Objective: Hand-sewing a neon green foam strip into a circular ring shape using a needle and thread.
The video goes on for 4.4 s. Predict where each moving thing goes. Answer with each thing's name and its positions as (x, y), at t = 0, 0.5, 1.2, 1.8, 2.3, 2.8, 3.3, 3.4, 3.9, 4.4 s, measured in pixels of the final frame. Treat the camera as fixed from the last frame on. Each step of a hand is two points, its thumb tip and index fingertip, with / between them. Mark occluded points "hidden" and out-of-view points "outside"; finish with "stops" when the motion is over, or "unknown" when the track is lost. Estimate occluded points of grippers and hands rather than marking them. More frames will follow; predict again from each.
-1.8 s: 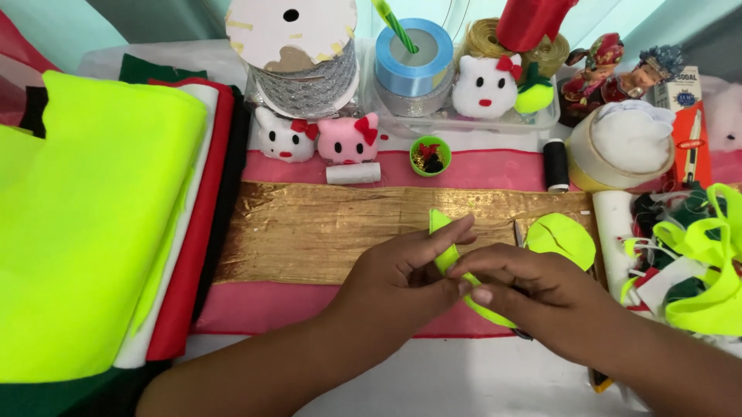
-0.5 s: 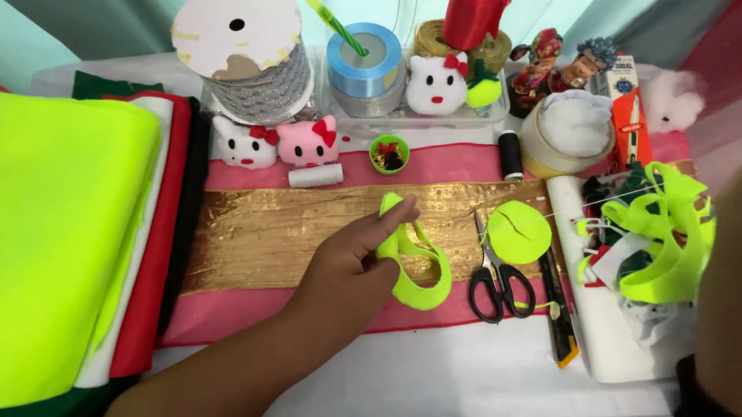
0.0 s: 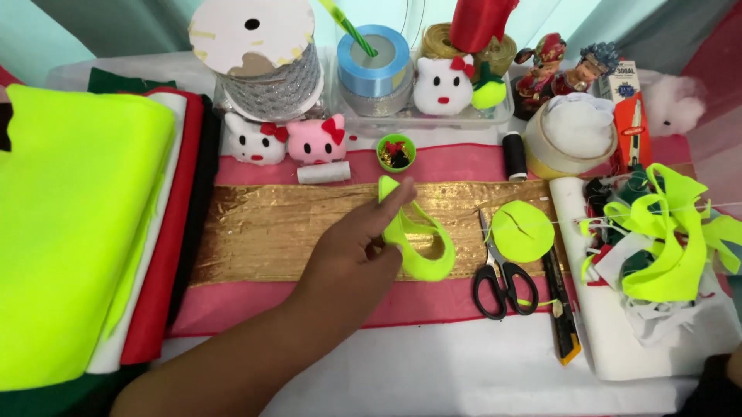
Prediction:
neon green foam ring: (415, 232) (406, 225) (406, 214) (425, 179) (430, 180) (432, 184) (434, 182) (434, 182) (435, 183) (438, 187)
sewing needle with white thread: hidden hidden hidden (470, 229) (450, 235) (446, 234) (444, 239) stops
left hand: (388, 251)/(413, 185) (396, 235)/(405, 178) (399, 225)/(414, 204) (412, 246)/(420, 205) (411, 248)/(427, 213) (411, 254)/(429, 220) (409, 251)/(428, 214) (410, 250)/(433, 214) (411, 253)/(429, 218) (415, 256)/(433, 228)

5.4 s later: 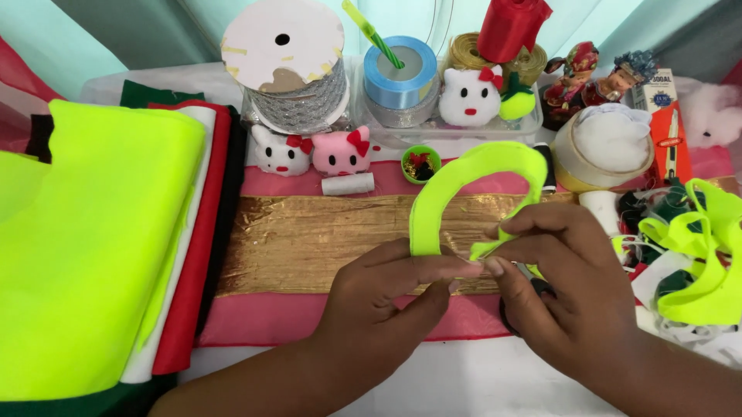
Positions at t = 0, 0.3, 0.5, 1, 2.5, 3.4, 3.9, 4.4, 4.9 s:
neon green foam ring: (477, 204) (484, 204) (476, 205) (432, 220) (462, 254) (421, 233) (429, 226) (449, 254) (432, 241)
sewing needle with white thread: hidden hidden hidden (459, 270) (531, 210) (681, 128) (494, 249) (499, 263) (510, 286)
left hand: (446, 285)/(474, 265) (448, 292)/(478, 276) (448, 286)/(473, 275) (425, 254)/(438, 232) (432, 282)/(469, 256) (401, 247)/(438, 230) (413, 235)/(421, 211) (426, 253)/(442, 226) (421, 246)/(440, 225)
right hand: (498, 260)/(496, 254) (504, 267)/(500, 255) (504, 267)/(493, 258) (474, 305)/(460, 257) (558, 179)/(571, 184) outside/(739, 120) (485, 248)/(488, 221) (506, 254)/(492, 242) (479, 276)/(490, 246)

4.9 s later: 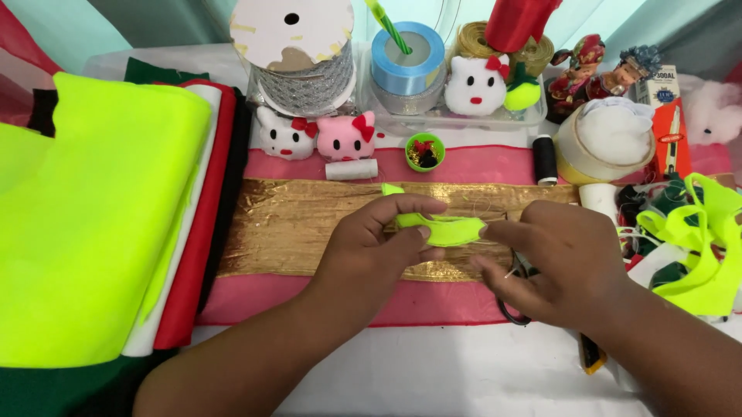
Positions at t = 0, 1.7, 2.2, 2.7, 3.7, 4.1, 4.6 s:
neon green foam ring: (436, 225) (449, 282) (449, 288) (448, 253) (462, 249) stops
sewing needle with white thread: (511, 271) (687, 137) hidden hidden (480, 262) (479, 272) (479, 277)
left hand: (425, 229)/(444, 209) (425, 284)/(474, 286) (430, 284)/(477, 291) (439, 276)/(476, 281) (455, 272)/(488, 225) (462, 279)/(487, 221) (465, 281)/(490, 224)
right hand: (481, 260)/(492, 232) outside unknown

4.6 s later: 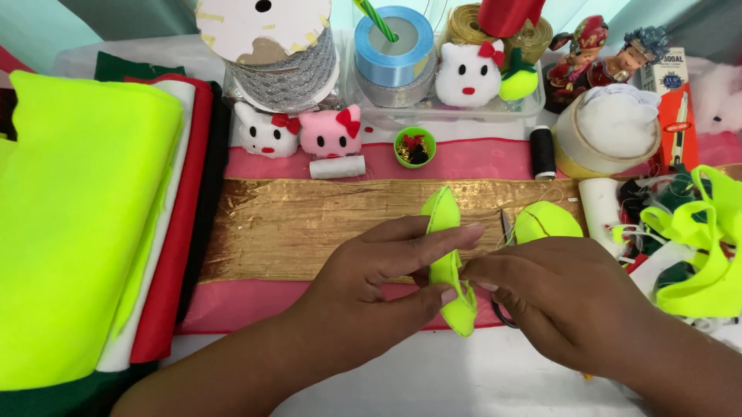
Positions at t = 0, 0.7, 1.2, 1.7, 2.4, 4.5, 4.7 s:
neon green foam ring: (448, 261) (451, 263) (454, 266) (456, 269) (449, 261) (416, 205) (389, 182)
left hand: (450, 290)/(476, 229) (450, 291)/(476, 230) (453, 295)/(476, 228) (456, 299)/(476, 233) (456, 293)/(471, 229) (422, 245)/(419, 172) (402, 232)/(388, 156)
right hand: (505, 283)/(472, 272) (506, 281)/(474, 275) (504, 286)/(473, 280) (495, 291)/(471, 289) (487, 293)/(467, 267) unknown

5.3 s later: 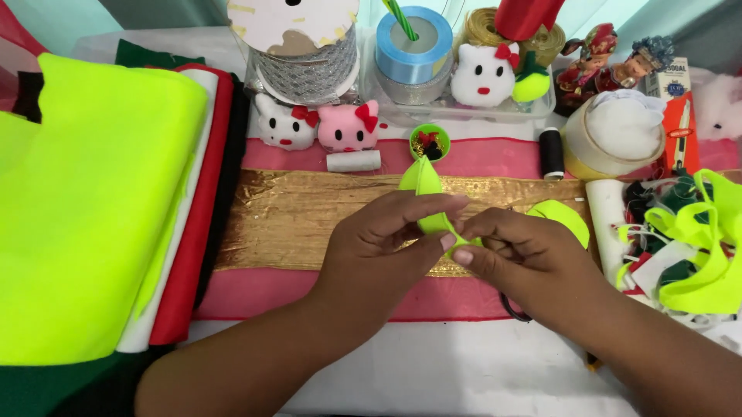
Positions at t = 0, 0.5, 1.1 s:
neon green foam ring: (437, 211) (458, 203) (451, 207)
sewing needle with white thread: hidden (506, 222) (542, 220)
left hand: (451, 240)/(462, 204) (450, 233)/(454, 182) (442, 241)/(457, 188)
right hand: (461, 259)/(463, 247) (489, 233)/(494, 222) (559, 226)/(547, 227)

